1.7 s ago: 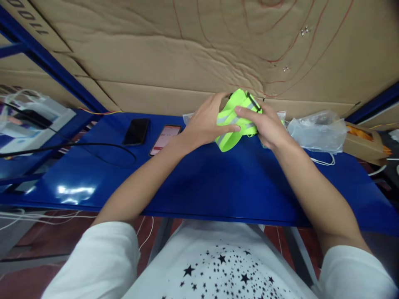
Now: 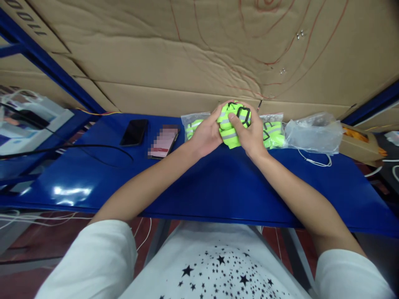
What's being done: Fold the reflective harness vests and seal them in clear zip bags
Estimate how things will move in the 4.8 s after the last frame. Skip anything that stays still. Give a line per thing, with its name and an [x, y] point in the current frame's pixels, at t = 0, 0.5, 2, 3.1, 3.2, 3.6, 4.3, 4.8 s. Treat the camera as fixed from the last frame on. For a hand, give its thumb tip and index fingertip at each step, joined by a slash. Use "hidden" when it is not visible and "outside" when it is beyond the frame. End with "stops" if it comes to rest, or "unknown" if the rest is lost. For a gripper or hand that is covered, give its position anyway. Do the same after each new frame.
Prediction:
neon reflective harness vest: [234, 125] [235, 125] [223, 161] [219, 158] [218, 155] [218, 155] [232, 150] [229, 163]
clear zip bag: hidden hidden [244, 125] [222, 116] [221, 114] [221, 120] [217, 159] [221, 165]
left hand: [221, 101]/[236, 101] [228, 115]/[232, 104] [235, 160]/[230, 139] [225, 145]/[228, 143] [219, 137]/[227, 141] [216, 133]/[227, 144] [232, 168]/[232, 149] [235, 173]/[235, 155]
right hand: [231, 113]/[235, 105] [236, 115]/[239, 103] [238, 145]/[232, 142] [217, 170]/[216, 140] [216, 169]/[215, 139] [223, 162]/[209, 156] [238, 150]/[238, 137] [234, 166]/[230, 151]

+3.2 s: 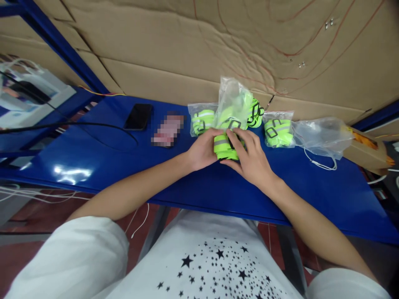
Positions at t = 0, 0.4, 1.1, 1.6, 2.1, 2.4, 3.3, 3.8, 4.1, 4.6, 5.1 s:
neon reflective harness vest: [226, 147] [225, 147] [240, 143] [236, 156] [228, 166] [225, 174] [220, 176] [221, 174] [221, 177] [223, 183] [225, 191]
clear zip bag: [234, 105] [232, 111] [224, 151] [228, 158] [228, 162] [225, 169] [221, 171] [222, 167] [222, 170] [224, 176] [226, 184]
left hand: [229, 128]/[236, 134] [226, 124]/[235, 137] [240, 162]/[240, 142] [243, 166]/[243, 149] [245, 145]/[243, 141] [242, 138]/[247, 143] [224, 142]/[231, 151] [218, 135]/[229, 143] [220, 139]/[231, 145] [226, 147]/[236, 151] [237, 172]/[242, 163]
right hand: [222, 162]/[224, 131] [229, 156]/[216, 148] [248, 144]/[249, 130] [243, 160]/[239, 144] [248, 149]/[236, 152] [237, 160]/[231, 143] [243, 157]/[246, 146] [246, 151]/[248, 155] [245, 155]/[248, 157] [243, 161]/[246, 163] [239, 166]/[244, 168]

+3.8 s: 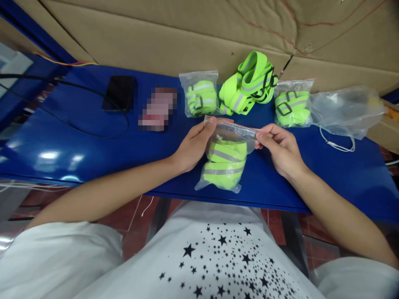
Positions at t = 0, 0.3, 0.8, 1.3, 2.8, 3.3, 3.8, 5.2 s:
neon reflective harness vest: [226, 164] [226, 167] [229, 174] [231, 184] [227, 189] [212, 92] [218, 77] [217, 78]
clear zip bag: [226, 155] [227, 159] [229, 166] [231, 175] [228, 183] [213, 84] [217, 72] [217, 69]
neon reflective harness vest: [253, 81] [253, 81] [253, 81] [253, 81] [253, 81] [253, 81] [263, 76] [388, 27]
left hand: [220, 114]/[233, 123] [224, 120]/[236, 127] [232, 129]/[242, 134] [245, 161]/[250, 149] [233, 140]/[232, 151] [218, 92]/[198, 70] [223, 66]/[207, 60] [264, 175]/[265, 141]
right hand: [255, 134]/[256, 138] [253, 138]/[257, 141] [250, 146]/[254, 148] [246, 153]/[252, 154] [244, 155]/[244, 161] [272, 123]/[268, 117] [257, 63]/[263, 61] unknown

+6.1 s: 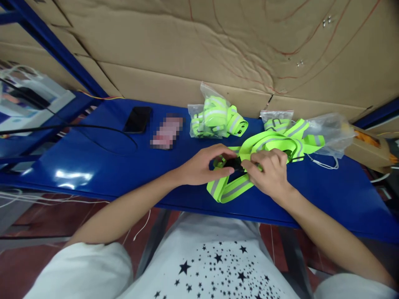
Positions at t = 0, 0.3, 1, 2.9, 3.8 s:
neon reflective harness vest: [262, 154] [262, 155] [261, 158] [235, 159] [241, 157]
left hand: [235, 169]/[237, 159] [234, 172]/[235, 160] [223, 165]/[222, 160] outside [255, 142]/[255, 134]
right hand: [248, 161]/[242, 162] [249, 162]/[234, 154] [240, 170]/[244, 149] [377, 117]/outside [266, 142]/[271, 115]

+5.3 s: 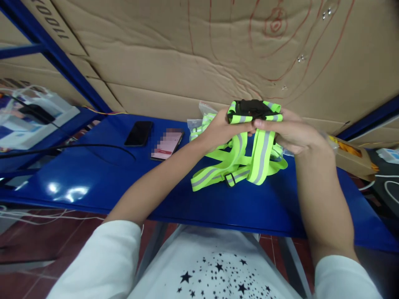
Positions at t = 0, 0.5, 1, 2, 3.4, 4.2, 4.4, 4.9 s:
neon reflective harness vest: [246, 145] [247, 148] [245, 146] [247, 152] [265, 141] [250, 148] [263, 140] [247, 154]
left hand: [263, 129]/[255, 122] [262, 130]/[249, 138] [267, 127]/[269, 116] [262, 148]/[263, 136] [271, 164]/[273, 165] [266, 157]/[271, 149] [264, 169]/[269, 165] [268, 162]/[273, 157]
right hand: [253, 131]/[247, 116] [257, 125]/[257, 108] [258, 116]/[246, 117] [254, 127]/[250, 118] [294, 91]/[277, 117] [246, 132]/[247, 126] [274, 108]/[266, 119] [249, 141]/[244, 134]

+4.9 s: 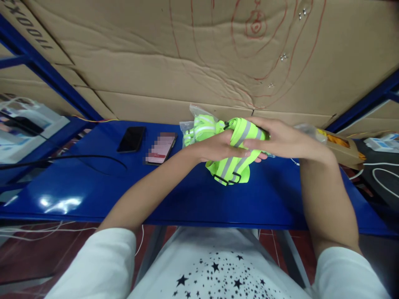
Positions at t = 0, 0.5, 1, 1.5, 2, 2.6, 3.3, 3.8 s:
neon reflective harness vest: [238, 151] [246, 138] [238, 139] [230, 143] [246, 132] [252, 127] [248, 128] [244, 125]
left hand: [258, 158]/[263, 152] [254, 159]/[263, 152] [254, 150]/[260, 143] [250, 142]/[250, 138] [254, 146]/[256, 135] [249, 145]/[248, 139] [251, 149]/[253, 141] [250, 144]/[249, 140]
right hand: [238, 138]/[234, 132] [253, 102]/[251, 111] [239, 120]/[236, 111] [228, 130]/[227, 112] [241, 116]/[243, 103] [257, 100]/[253, 115] [250, 107]/[252, 110] [251, 109]/[244, 109]

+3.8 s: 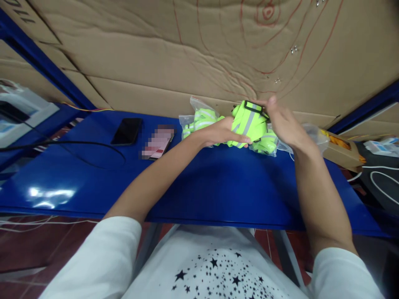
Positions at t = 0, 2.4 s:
neon reflective harness vest: [248, 123] [236, 118]
left hand: [254, 142]/[252, 139] [226, 97]/[231, 105]
right hand: [257, 105]/[248, 105] [247, 118]/[249, 106]

